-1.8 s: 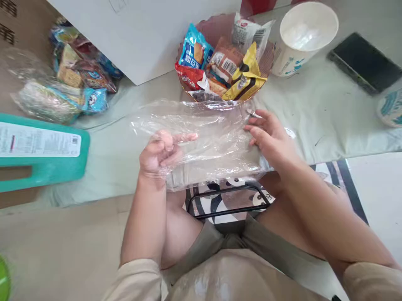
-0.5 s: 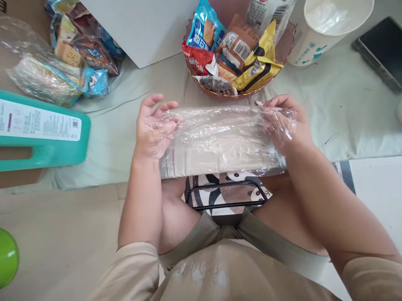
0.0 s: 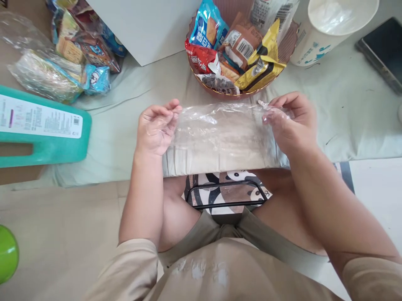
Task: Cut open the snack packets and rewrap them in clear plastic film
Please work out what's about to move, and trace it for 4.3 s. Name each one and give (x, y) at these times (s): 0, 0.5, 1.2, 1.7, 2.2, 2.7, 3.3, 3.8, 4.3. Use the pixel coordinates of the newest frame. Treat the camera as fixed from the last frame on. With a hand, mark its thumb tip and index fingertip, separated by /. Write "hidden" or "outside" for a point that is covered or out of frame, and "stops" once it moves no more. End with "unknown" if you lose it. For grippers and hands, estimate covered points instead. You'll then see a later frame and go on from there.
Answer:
clear plastic film sheet: (223, 134) (225, 134) (221, 127) (225, 129) (225, 129) (223, 125) (227, 157) (230, 125) (226, 123)
left hand: (177, 110)/(168, 116) (173, 116)/(173, 117) (164, 111)/(157, 115) (167, 115)/(164, 115) (174, 109)/(174, 111) (185, 123)/(178, 106) (209, 142)/(215, 124) (178, 97)/(207, 104) (187, 98)/(198, 103)
right hand: (261, 111)/(272, 110) (271, 100)/(284, 98) (269, 117)/(271, 98) (264, 112)/(272, 110) (308, 90)/(272, 112) (269, 116)/(279, 99) (231, 145)/(225, 129) (232, 130)/(241, 129) (230, 129)/(240, 130)

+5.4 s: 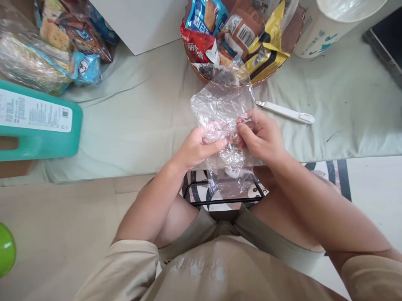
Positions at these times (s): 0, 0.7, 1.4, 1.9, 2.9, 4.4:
clear plastic film sheet: (226, 130) (242, 153) (228, 155) (228, 148) (231, 120) (224, 125)
left hand: (230, 138)/(230, 127) (218, 128)/(216, 131) (219, 137)/(211, 137) (203, 134)/(207, 136) (222, 128)/(223, 121) (205, 126)/(203, 110)
right hand: (231, 123)/(238, 128) (249, 131)/(248, 119) (241, 133)/(247, 127) (240, 124)/(245, 119) (245, 114)/(248, 116) (237, 134)/(248, 102)

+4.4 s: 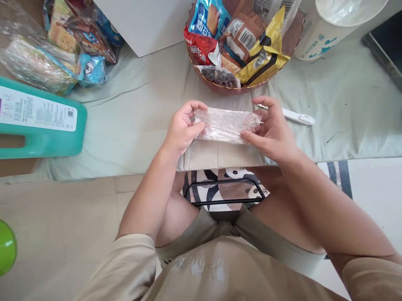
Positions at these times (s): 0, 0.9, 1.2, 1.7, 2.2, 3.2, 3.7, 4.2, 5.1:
clear plastic film sheet: (225, 125) (220, 145) (223, 140) (231, 143) (222, 124) (234, 131) (236, 123) (239, 127) outside
left hand: (206, 126)/(204, 110) (213, 118)/(214, 98) (214, 126)/(223, 120) (234, 145)/(239, 125) (219, 124)/(220, 103) (225, 133)/(226, 106) (233, 137)/(227, 102) (245, 127)/(240, 97) outside
right hand: (238, 134)/(249, 103) (218, 170)/(219, 168) (224, 160)/(221, 159) (233, 153)/(227, 149) (226, 135)/(224, 134) (241, 116)/(246, 119) (246, 107)/(248, 125) (258, 101)/(257, 120) outside/(376, 53)

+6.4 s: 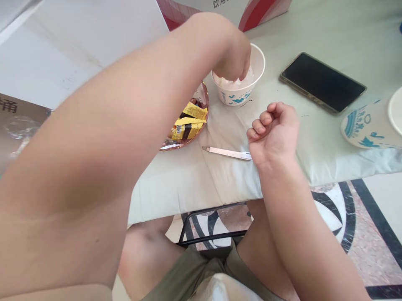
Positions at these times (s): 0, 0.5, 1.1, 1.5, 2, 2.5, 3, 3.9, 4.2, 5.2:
clear plastic film wrap: (73, 127) (73, 127) (73, 127) (74, 136) (89, 154) (85, 175) (143, 181) (159, 187) (164, 187) (158, 173)
small red-brown snack packet: (74, 128) (74, 128) (74, 128) (76, 137) (99, 156) (97, 182) (143, 188) (160, 191) (165, 188) (159, 174)
left hand: outside (125, 157)/(105, 180) (79, 180)/(79, 194) (79, 179)/(79, 191) (73, 182)/(73, 195) (79, 178)/(82, 176) (125, 181)/(137, 180) (137, 184)/(158, 170) (158, 182)/(151, 153) (153, 186)/(153, 162)
right hand: (276, 99)/(273, 112) (212, 138)/(229, 166) (94, 169)/(92, 171) (76, 142)/(69, 138) (100, 159)/(97, 156) (99, 191)/(87, 192) (144, 191)/(132, 194) (164, 204)/(155, 193) (163, 202)/(168, 194) (168, 187)/(158, 183)

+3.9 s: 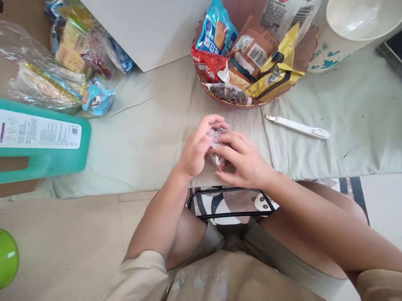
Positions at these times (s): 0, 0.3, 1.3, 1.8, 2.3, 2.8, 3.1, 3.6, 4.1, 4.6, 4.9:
clear plastic film wrap: (216, 146) (217, 148) (215, 130) (221, 134) (221, 130) (222, 131) (222, 128) (205, 121) (205, 125) (206, 130) (230, 142)
small red-brown snack packet: (217, 150) (218, 150) (214, 132) (219, 134) (217, 131) (217, 132) (217, 129) (202, 123) (202, 126) (203, 131) (232, 143)
white utility knife: (298, 127) (298, 127) (298, 127) (292, 123) (244, 149) (240, 145) (240, 150) (237, 156) (271, 130) (291, 113) (298, 113)
left hand: (213, 130)/(221, 124) (224, 137)/(214, 103) (222, 140)/(210, 115) (224, 134)/(212, 128) (226, 145)/(211, 120) (228, 145)/(216, 119) (223, 143)/(205, 116) (204, 135)/(182, 113) (211, 134)/(189, 120) (215, 146)/(192, 114) (221, 144)/(221, 133)
right hand: (216, 166)/(211, 152) (214, 165)/(223, 156) (226, 148)/(216, 141) (275, 127)/(278, 113) (244, 158)/(244, 158) (234, 149)/(237, 161) (233, 153)/(238, 168) (231, 161)/(238, 175) (265, 133)/(262, 129) (283, 118)/(277, 109) (252, 145)/(242, 122)

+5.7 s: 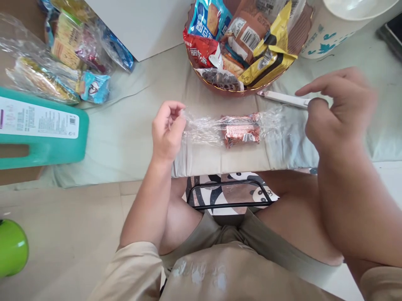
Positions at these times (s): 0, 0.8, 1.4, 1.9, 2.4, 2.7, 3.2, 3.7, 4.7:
clear plastic film wrap: (234, 130) (222, 133) (230, 122) (227, 124) (228, 131) (227, 147) (225, 151) (227, 149) (234, 140)
small red-brown snack packet: (241, 131) (236, 131) (233, 132) (231, 132) (231, 133) (229, 134) (230, 133) (236, 135) outside
left hand: (189, 119)/(186, 110) (183, 99)/(181, 106) (212, 131)/(209, 127) (209, 137)/(210, 112) (197, 139)/(205, 138) (207, 195)/(213, 201) (214, 143)/(215, 128) (217, 151)/(217, 119) (205, 159)/(208, 125)
right hand: (307, 105)/(286, 103) (241, 138)/(240, 114) (256, 127)/(246, 115) (263, 125)/(260, 128) (270, 137)/(255, 134) (255, 145)/(262, 154) (234, 138)/(244, 115) (237, 142)/(243, 127) outside

